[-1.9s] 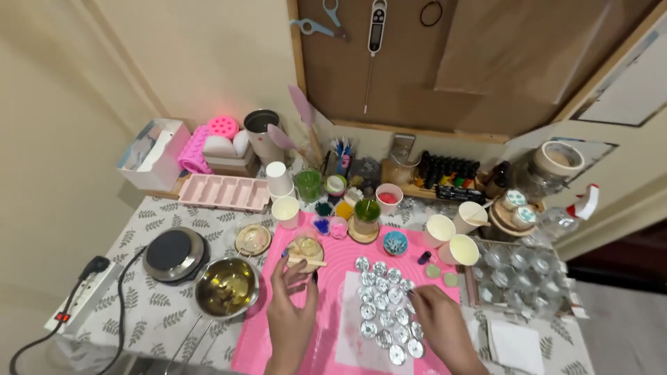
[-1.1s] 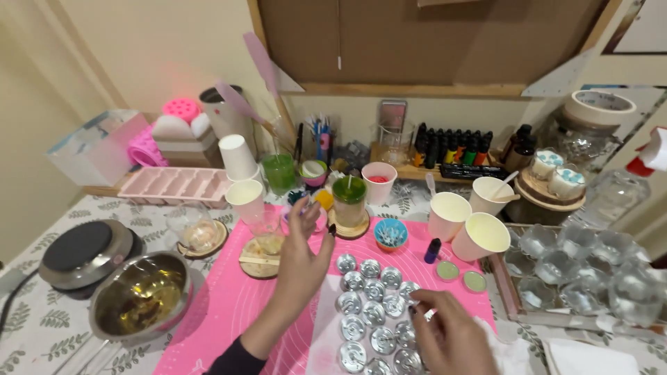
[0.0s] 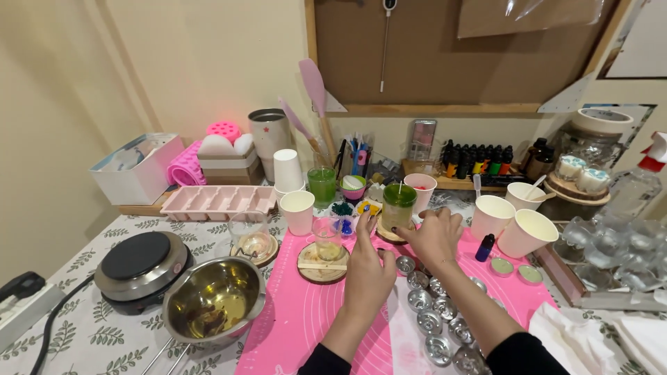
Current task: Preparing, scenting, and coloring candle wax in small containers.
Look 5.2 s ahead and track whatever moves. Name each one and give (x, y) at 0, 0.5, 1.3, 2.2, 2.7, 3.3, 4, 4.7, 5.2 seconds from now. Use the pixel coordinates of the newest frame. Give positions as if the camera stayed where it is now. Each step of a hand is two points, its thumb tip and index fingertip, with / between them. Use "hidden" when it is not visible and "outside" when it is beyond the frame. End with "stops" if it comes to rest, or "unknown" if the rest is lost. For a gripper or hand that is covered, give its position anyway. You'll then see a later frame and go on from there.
blue sculpting tool with white tips: hidden hidden hidden hidden hidden hidden hidden (413, 62) (379, 92)
left hand: (386, 251)/(362, 211) (387, 250)/(366, 210) (386, 252)/(361, 213) (387, 251)/(364, 212) (390, 251)/(368, 212) (375, 215)/(355, 179) (334, 160)/(306, 128) (344, 102)/(327, 89) (344, 98)/(329, 81)
right hand: (398, 232)/(423, 219) (389, 230)/(421, 225) (388, 229)/(420, 226) (423, 240)/(429, 223) (422, 205)/(422, 197) (370, 136)/(368, 127) (353, 128)/(351, 129) (469, 34)/(458, 40) (424, 82)/(412, 89)

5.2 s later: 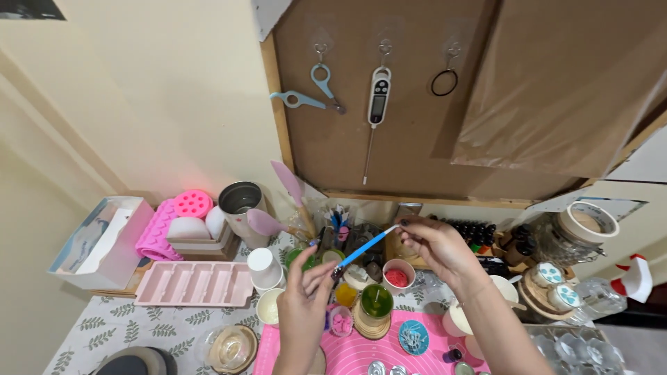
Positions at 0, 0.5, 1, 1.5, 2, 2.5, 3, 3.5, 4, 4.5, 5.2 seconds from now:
blue sculpting tool with white tips: (365, 248) (345, 258) (348, 213) (334, 210) hidden hidden hidden hidden hidden hidden hidden
wooden stirring stick: (515, 305) (515, 305) (515, 305) (515, 305) (515, 305) (515, 305) (515, 302) (545, 299) (541, 278) (518, 300) hidden
left hand: (329, 277)/(313, 249) (314, 280)/(301, 250) (307, 284)/(280, 252) (294, 283)/(264, 251) (302, 304)/(283, 276) (356, 333)/(328, 298) (377, 334)/(349, 300) (378, 344)/(352, 307) (373, 347)/(348, 310) (379, 338)/(357, 299) (392, 330)/(361, 295)
right hand: (410, 226)/(399, 222) (382, 244)/(374, 240) (365, 207)/(365, 201) (338, 216)/(338, 202) (415, 241)/(418, 231) (541, 289)/(545, 292) (521, 306)/(533, 307) (581, 280)/(584, 279) (586, 281)/(586, 278) (530, 296)/(528, 295) (473, 275)/(474, 276)

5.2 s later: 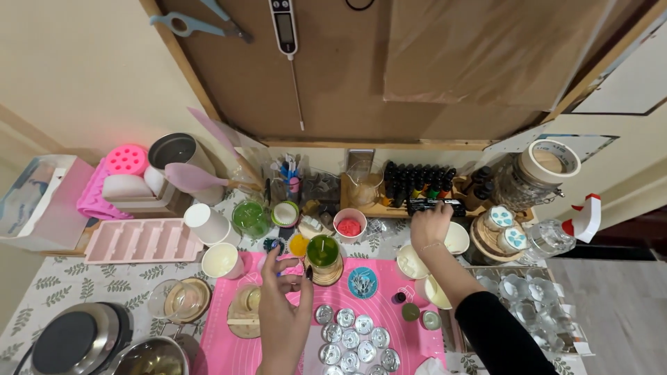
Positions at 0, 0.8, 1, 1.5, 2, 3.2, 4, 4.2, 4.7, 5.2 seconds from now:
thin clear stirring rod: hidden hidden hidden hidden outside outside outside outside (416, 369) (414, 285)
crumpled white tissue: (431, 368) (431, 368) (431, 368) (431, 368) (431, 368) (423, 374) (355, 324) (336, 324) (346, 338) (288, 326)
left hand: (307, 282)/(276, 249) (331, 288)/(300, 253) (357, 289)/(329, 251) (359, 307)/(331, 268) (364, 354)/(334, 314) outside (350, 358)/(356, 351) (332, 357)/(337, 350) (344, 365)/(352, 356) (276, 355)/(288, 346)
right hand: (423, 222)/(425, 223) (490, 220)/(492, 219) (497, 214)/(488, 214) (463, 239)/(465, 233) outside outside outside outside (454, 366)/(446, 362) (444, 282)/(434, 277)

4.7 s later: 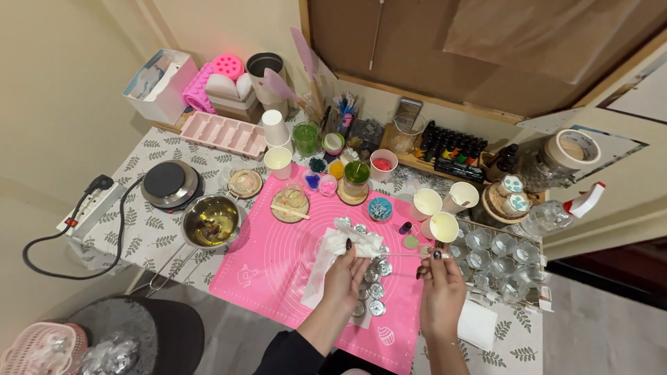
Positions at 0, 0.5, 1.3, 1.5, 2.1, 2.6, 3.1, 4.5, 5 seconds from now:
thin clear stirring rod: (406, 255) (422, 194) (367, 151) (363, 153) (358, 158) (361, 153) (353, 159) (351, 157) (359, 156)
crumpled white tissue: (355, 243) (312, 224) (306, 231) stops
left hand: (352, 248)/(359, 248) (303, 232)/(311, 231) (299, 236)/(300, 231) stops
right hand: (436, 256)/(431, 254) (445, 191)/(438, 188) (376, 134)/(376, 134) (368, 134)/(370, 136) (361, 145)/(363, 143) (365, 134)/(368, 136) (356, 144)/(358, 142) (357, 139)/(359, 139) (364, 137)/(366, 136)

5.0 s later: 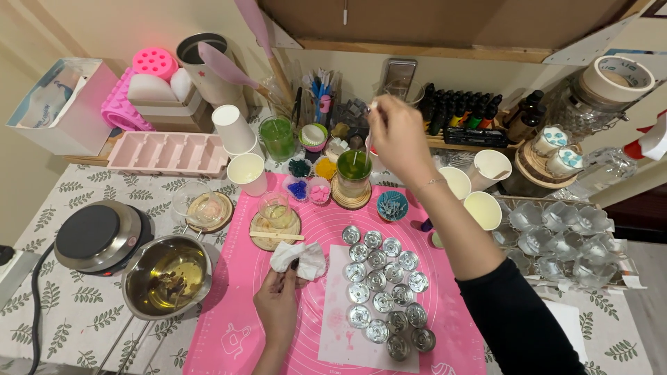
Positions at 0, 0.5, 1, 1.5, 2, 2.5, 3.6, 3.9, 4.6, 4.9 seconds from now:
thin clear stirring rod: (369, 141) (372, 131) (370, 142) (378, 130) (373, 140) (362, 127) (373, 128) (379, 119) (371, 140) (375, 123)
right hand: (374, 110)/(374, 110) (374, 101)/(378, 100) (375, 120)/(375, 118) (380, 103)/(381, 103) (378, 119)/(379, 120) (364, 119)/(363, 119) (376, 108)/(377, 107) (383, 99)/(384, 97) (376, 119)/(376, 122) (378, 104)/(379, 102)

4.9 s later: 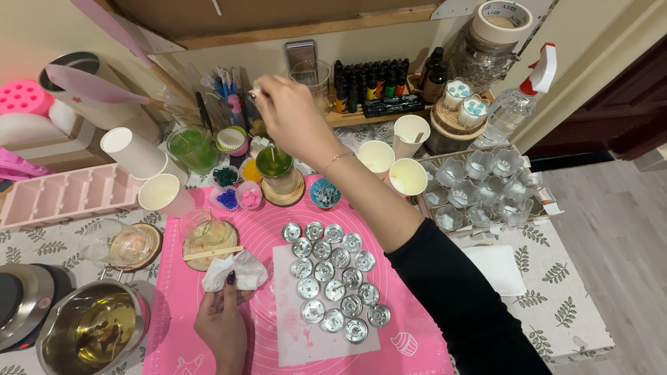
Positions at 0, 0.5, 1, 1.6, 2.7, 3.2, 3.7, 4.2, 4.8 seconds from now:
thin clear stirring rod: (261, 117) (258, 135) (267, 126) (278, 130) (270, 136) (268, 142) (268, 137) (282, 145) (279, 155)
left hand: (230, 283)/(231, 273) (229, 283)/(231, 273) (225, 291)/(226, 279) (231, 294)/(233, 283) stops
right hand: (256, 96)/(259, 93) (257, 125)/(258, 123) (268, 94)/(270, 93) (289, 89)/(295, 101) (272, 93)/(280, 98) (269, 113)/(272, 114) (275, 100)/(283, 106) (280, 114)/(285, 107) (278, 123)/(284, 122)

